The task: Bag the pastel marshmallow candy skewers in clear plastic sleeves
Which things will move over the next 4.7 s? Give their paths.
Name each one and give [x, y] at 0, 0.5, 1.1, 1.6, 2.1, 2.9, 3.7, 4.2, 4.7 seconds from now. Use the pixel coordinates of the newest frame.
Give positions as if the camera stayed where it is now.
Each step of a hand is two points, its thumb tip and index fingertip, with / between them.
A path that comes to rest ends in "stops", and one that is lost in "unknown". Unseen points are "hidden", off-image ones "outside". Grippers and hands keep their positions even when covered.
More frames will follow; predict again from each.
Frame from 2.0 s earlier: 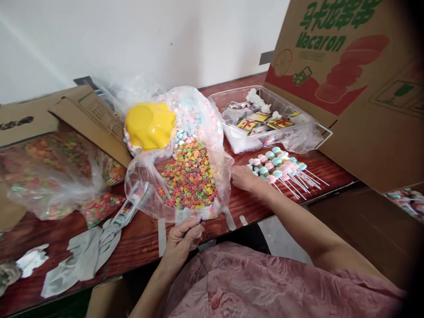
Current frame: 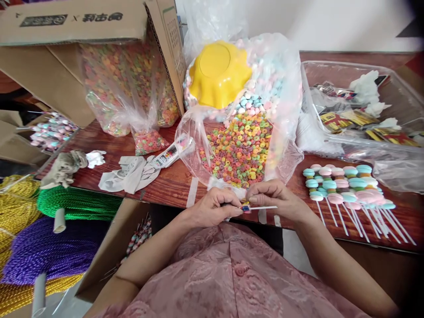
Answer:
sleeved marshmallow skewer: [229, 210] [227, 196] [225, 200] [223, 201] [231, 197] [223, 203] [207, 225] [234, 190] [236, 200]
gold twist tie: [245, 204] [263, 187] [228, 183] [229, 183] [235, 184] [241, 191] hidden hidden hidden
left hand: [245, 212]/[244, 220] [243, 187]/[243, 192] [235, 189]/[235, 195] [235, 188]/[234, 192] [240, 191]/[236, 202] [242, 201]/[234, 208] [228, 240]/[225, 237] [236, 231]/[225, 227] unknown
right hand: [249, 201]/[249, 209] [265, 191]/[264, 189] [241, 193]/[229, 185] [236, 192]/[227, 183] [241, 196]/[244, 188] [244, 198]/[242, 204] [232, 232]/[228, 230] [237, 181]/[238, 190] [247, 179]/[238, 182]

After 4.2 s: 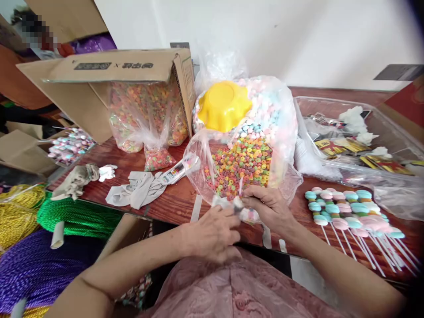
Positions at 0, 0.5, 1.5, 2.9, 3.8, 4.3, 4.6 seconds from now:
sleeved marshmallow skewer: [238, 208] [241, 219] [131, 255] hidden hidden hidden hidden
right hand: [242, 200]/[243, 209] [251, 198]/[243, 201] [216, 231]/[212, 235] [283, 220]/[275, 218] [272, 201]/[267, 203] [268, 212]/[264, 216] [283, 218]/[275, 207]

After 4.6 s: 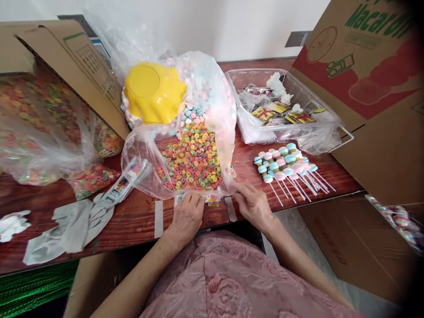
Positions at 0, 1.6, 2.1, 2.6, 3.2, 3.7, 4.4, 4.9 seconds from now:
pastel marshmallow skewer: hidden [267, 157] [265, 152] [265, 152] [262, 153] [270, 157] [254, 191] [239, 208]
right hand: [237, 193]/[230, 185] [288, 157]/[287, 159] [286, 146]/[283, 151] [279, 143]/[276, 146] [272, 142]/[273, 145] [277, 139]/[284, 148] [281, 192]/[278, 193] [263, 219]/[259, 217]

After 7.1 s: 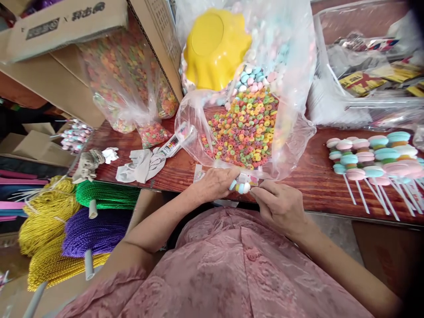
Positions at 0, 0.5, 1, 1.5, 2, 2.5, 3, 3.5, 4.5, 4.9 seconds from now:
pastel marshmallow skewer: [237, 185] [234, 179] [228, 181] [227, 181] [233, 165] [231, 167] [237, 171] [236, 163] [222, 164] [225, 165]
clear printed plastic sleeve: [217, 178] [211, 173] [206, 174] [207, 177] [205, 165] [206, 162] [210, 165] [209, 159] [195, 140] [197, 141]
left hand: [238, 188]/[238, 178] [220, 182]/[227, 164] [214, 179]/[215, 179] [215, 183]/[218, 180] [214, 169]/[220, 168] [222, 167]/[225, 163] [224, 172]/[224, 169] [235, 175]/[237, 154] [213, 128]/[207, 147] [218, 133]/[212, 151]
right hand: [258, 191]/[252, 194] [258, 188]/[253, 187] [254, 193]/[246, 191] [253, 184]/[245, 186] [260, 164]/[256, 166] [256, 172]/[252, 174] [267, 178]/[256, 179] [258, 172]/[252, 171] [242, 180]/[239, 182] [243, 177]/[243, 183]

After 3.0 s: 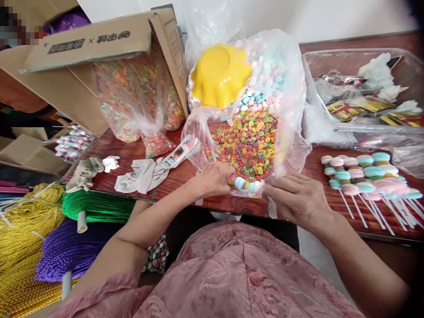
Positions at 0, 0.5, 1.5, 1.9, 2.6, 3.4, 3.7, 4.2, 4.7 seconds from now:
pastel marshmallow skewer: [243, 184] [242, 176] [230, 177] [232, 178] [230, 177] [227, 179] [226, 177] [227, 174] [232, 177]
clear printed plastic sleeve: [215, 177] [215, 171] [204, 153] [206, 153] [201, 156] [204, 156] [207, 157] [210, 157] [210, 160]
left hand: [229, 184]/[229, 181] [242, 187]/[243, 167] [223, 143]/[215, 160] [226, 147]/[219, 164] [213, 145]/[215, 161] [221, 148]/[225, 166] [222, 157]/[225, 165] [229, 161]/[229, 164] [232, 157]/[228, 168]
right hand: [273, 192]/[263, 192] [264, 185]/[258, 184] [249, 193]/[245, 194] [250, 190]/[249, 196] [250, 191]/[245, 190] [243, 197]/[237, 195] [239, 191]/[236, 198] [241, 190]/[238, 195] [250, 192]/[243, 188]

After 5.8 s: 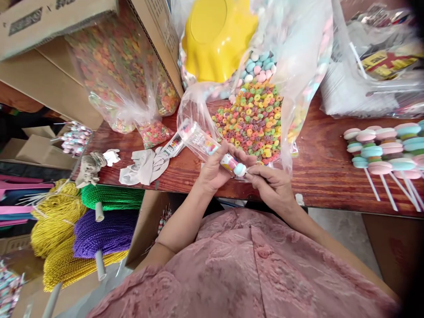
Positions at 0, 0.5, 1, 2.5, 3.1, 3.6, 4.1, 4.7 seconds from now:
pastel marshmallow skewer: [229, 162] [231, 162] [230, 154] [217, 150] [241, 145] [235, 142] [230, 146] [229, 141]
clear printed plastic sleeve: [205, 144] [204, 145] [205, 141] [199, 140] [227, 131] [219, 130] [215, 137] [217, 130]
left hand: [227, 136]/[233, 154] [229, 139]/[236, 157] [210, 126]/[221, 134] [217, 127]/[229, 144] [238, 121]/[247, 139] [225, 118]/[234, 132] [227, 123]/[235, 142] [232, 119]/[236, 136]
right hand: [248, 176]/[244, 180] [255, 173]/[249, 177] [253, 167]/[247, 168] unknown

